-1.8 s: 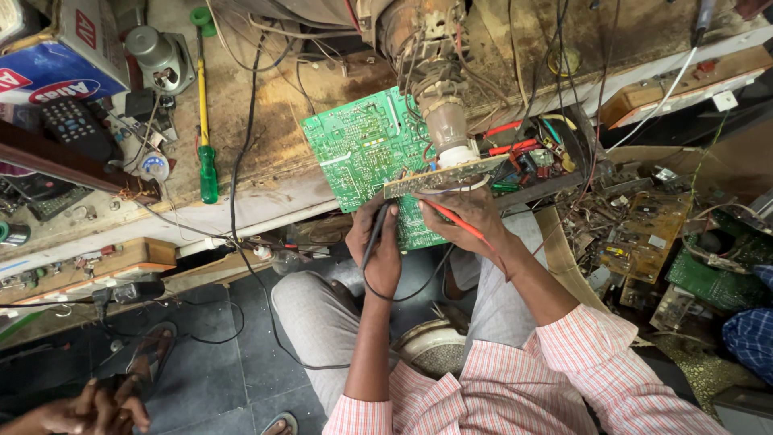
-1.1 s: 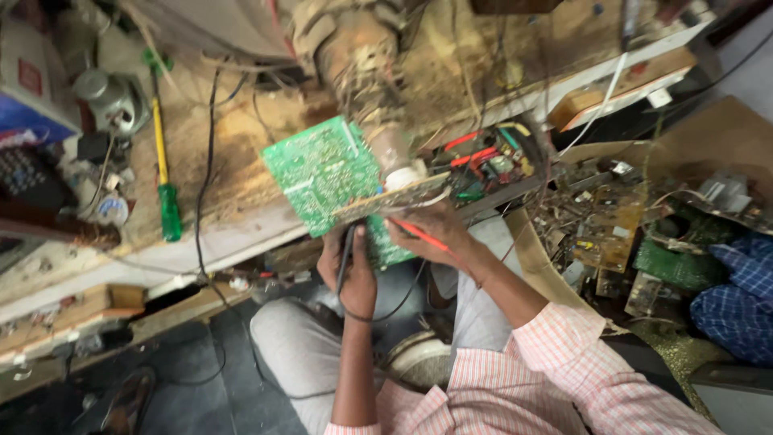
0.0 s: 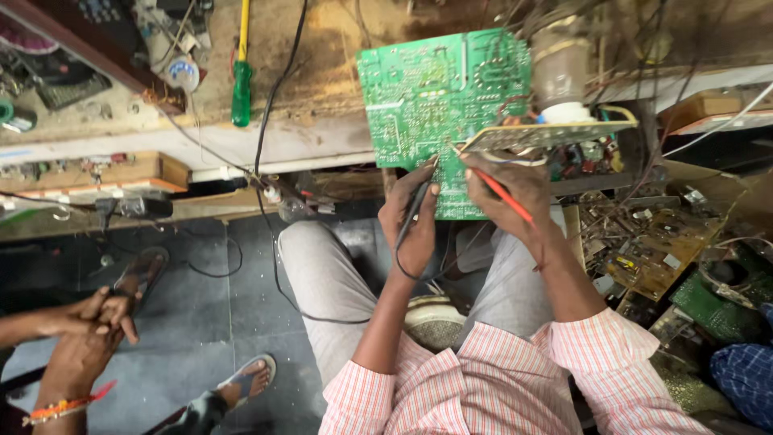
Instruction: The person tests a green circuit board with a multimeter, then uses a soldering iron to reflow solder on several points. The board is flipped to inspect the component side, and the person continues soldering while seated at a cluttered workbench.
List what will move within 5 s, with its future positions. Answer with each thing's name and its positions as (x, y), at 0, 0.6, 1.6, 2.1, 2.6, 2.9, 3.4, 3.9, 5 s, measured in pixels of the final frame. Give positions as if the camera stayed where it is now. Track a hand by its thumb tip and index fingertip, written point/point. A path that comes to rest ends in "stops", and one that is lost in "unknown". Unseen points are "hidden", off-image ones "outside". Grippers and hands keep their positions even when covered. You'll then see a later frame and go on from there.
large green circuit board: (437, 115) (437, 115) (437, 115) (437, 115) (439, 136) (439, 136) (440, 135) (443, 132) (446, 116)
red multimeter probe: (501, 195) (503, 193) (503, 192) (530, 213) (542, 230) (543, 231) (491, 253) (499, 244) (536, 199)
black multimeter probe: (415, 203) (399, 220) (401, 221) (395, 231) (399, 231) (400, 231) (399, 232) (407, 231) (426, 217)
left hand: (435, 187)/(428, 169) (414, 204)/(403, 187) (413, 208)/(403, 191) (416, 212)/(405, 190) (439, 224)/(405, 190) (438, 222)/(405, 190) (438, 222)/(406, 188) (445, 224)/(413, 190) (453, 211)/(430, 177)
right hand: (470, 173)/(465, 157) (471, 170)/(465, 159) (469, 169)/(465, 158) (496, 190)/(499, 168) (512, 208)/(519, 180) (512, 206)/(518, 181) (465, 225)/(462, 211) (476, 218)/(471, 203) (506, 174)/(507, 157)

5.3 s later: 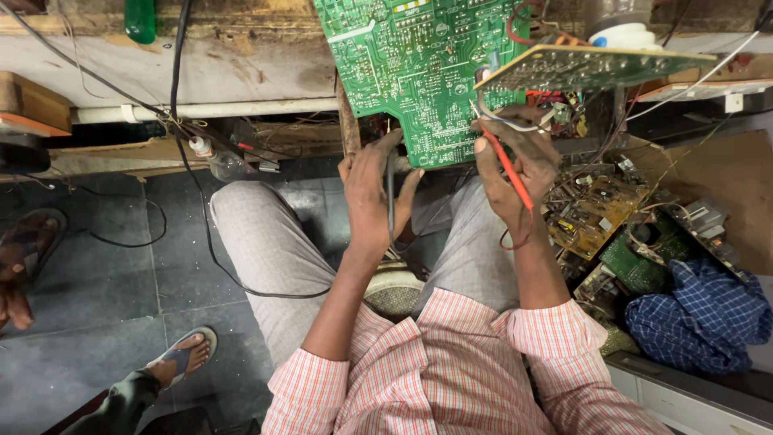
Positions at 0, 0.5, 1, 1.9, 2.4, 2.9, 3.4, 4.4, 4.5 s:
red multimeter probe: (507, 169) (492, 184) (481, 180) (464, 166) (465, 169) (464, 169) (463, 167) (458, 172) (459, 173)
black multimeter probe: (390, 179) (387, 184) (385, 186) (368, 185) (396, 164) (396, 160) (395, 160) (386, 158) (386, 158)
left hand: (418, 174)/(398, 135) (414, 178)/(396, 138) (412, 178)/(393, 139) (382, 162)/(373, 128) (414, 143)/(408, 116) (415, 136)/(412, 108) (414, 136)/(412, 106) (404, 136)/(401, 116) (405, 135)/(402, 115)
right hand: (477, 138)/(482, 116) (468, 149)/(470, 133) (459, 147)/(465, 126) (437, 134)/(442, 113) (438, 135)/(441, 117) (436, 135)/(437, 116) (435, 135)/(436, 116) (429, 137)/(432, 120) (429, 137)/(431, 121)

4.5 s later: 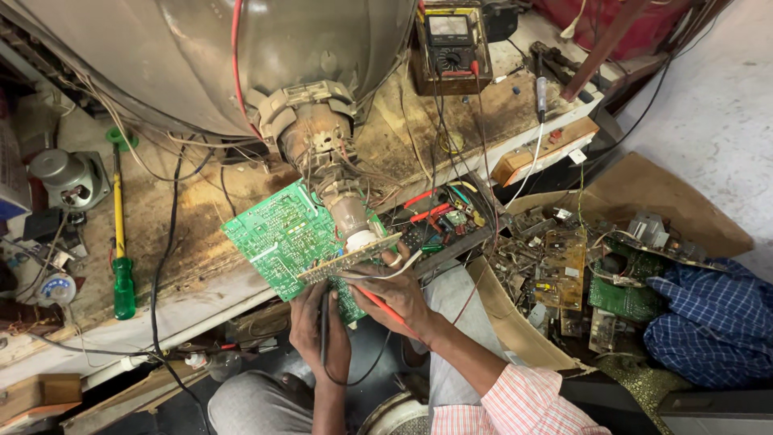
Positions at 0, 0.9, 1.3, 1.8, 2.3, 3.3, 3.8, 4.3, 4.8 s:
large green circuit board: (294, 245) (294, 245) (294, 245) (294, 245) (334, 261) (258, 288) (259, 286) (262, 280) (259, 291)
red multimeter probe: (382, 304) (408, 307) (428, 355) hidden hidden hidden hidden hidden hidden
black multimeter probe: (324, 317) (324, 356) hidden hidden hidden hidden hidden hidden hidden
left hand: (332, 293)/(324, 281) (327, 334)/(313, 321) (366, 369)/(366, 339) (279, 267)/(275, 248) (317, 202)/(302, 177) (119, 316)/(125, 268) (154, 328)/(158, 284) (163, 331)/(171, 292) (158, 328)/(165, 292)
right hand: (351, 286)/(340, 279) (374, 298)/(366, 282) (408, 349)/(382, 335) (411, 319)/(388, 318) (411, 290)/(378, 298) (342, 380)/(335, 349) (347, 374)/(338, 359) (338, 305)/(331, 293) (322, 281)/(284, 261)

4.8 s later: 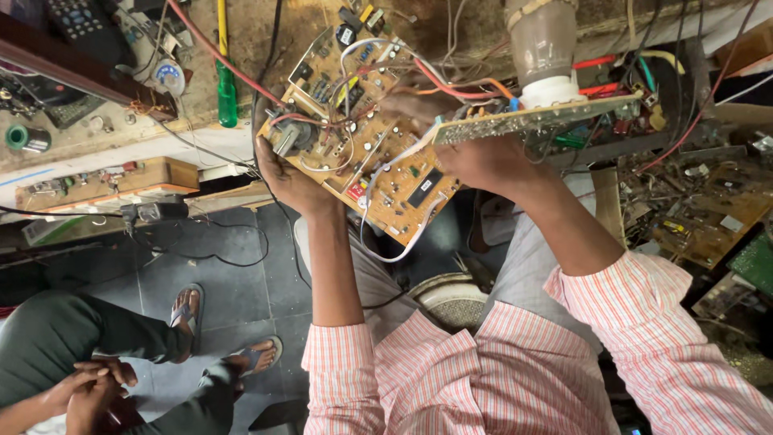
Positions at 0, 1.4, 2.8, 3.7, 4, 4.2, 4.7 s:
large green circuit board: (362, 135) (360, 127) (364, 132) (416, 136) (427, 129) (443, 100) (447, 92)
left hand: (261, 145)/(269, 110) (259, 143)/(268, 101) (271, 147)/(278, 116) (319, 7)/outside (466, 3)/outside (476, 48)/(475, 16) (170, 81)/(158, 68)
right hand: (432, 143)/(396, 106) (411, 133)/(392, 118) (411, 146)/(386, 126) (491, 237)/(487, 218) (500, 216)/(486, 199) (519, 192)/(515, 187) (496, 199)/(507, 169)

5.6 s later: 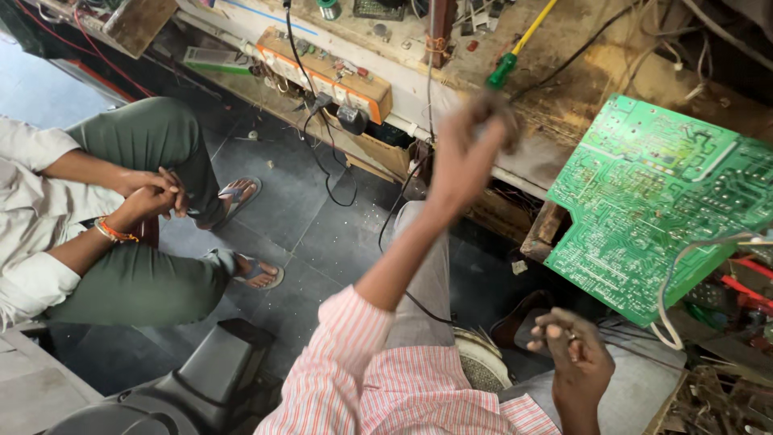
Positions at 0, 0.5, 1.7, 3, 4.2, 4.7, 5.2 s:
soldering iron: outside outside outside (323, 199) (568, 292) (666, 384) outside
small blue and white desoldering wick spool: (498, 121) (505, 268) hidden hidden hidden hidden hidden
left hand: (502, 125)/(508, 126) (496, 280)/(489, 281) (394, 171)/(394, 160) (351, 246)/(344, 277) (491, 328)/(485, 333) (579, 397)/(572, 399) outside
right hand: (554, 325)/(557, 307) (517, 278)/(517, 268) (488, 248)/(490, 230) (445, 298)/(444, 260) (532, 338)/(549, 328) (618, 417)/(638, 423) outside

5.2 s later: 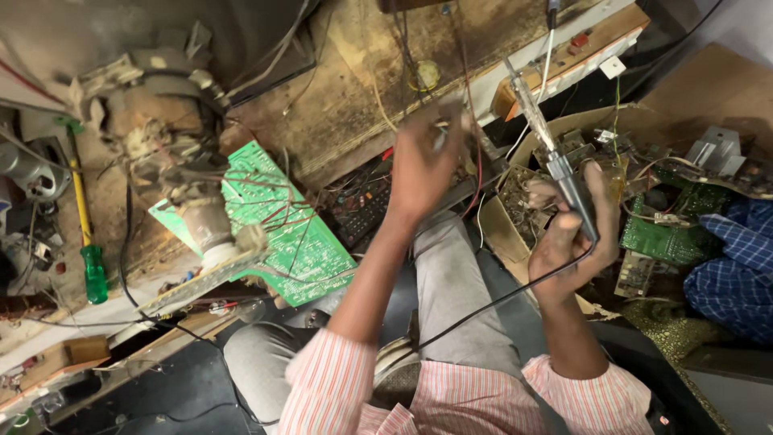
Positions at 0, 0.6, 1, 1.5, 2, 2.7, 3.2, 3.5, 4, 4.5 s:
soldering iron: (556, 163) (493, 106) (475, 97) (474, 92) (477, 88) (544, 126) (554, 191) (493, 255) (372, 292) (362, 274)
left hand: (456, 129)/(457, 121) (397, 75)/(395, 74) (407, 76)/(405, 73) (408, 76)/(407, 71) (411, 75)/(409, 71) (425, 141)/(422, 142) (313, 309)/(312, 306) (282, 297)/(279, 298) (265, 257)/(263, 258) (266, 250)/(270, 247)
right hand: (571, 221)/(589, 171) (521, 128)/(522, 106) (500, 107)/(499, 93) (501, 100)/(502, 91) (507, 92)/(506, 86) (579, 136)/(564, 134) (575, 196)/(570, 183) (524, 266)/(512, 259) (371, 323)/(377, 302) (357, 302)/(360, 283)

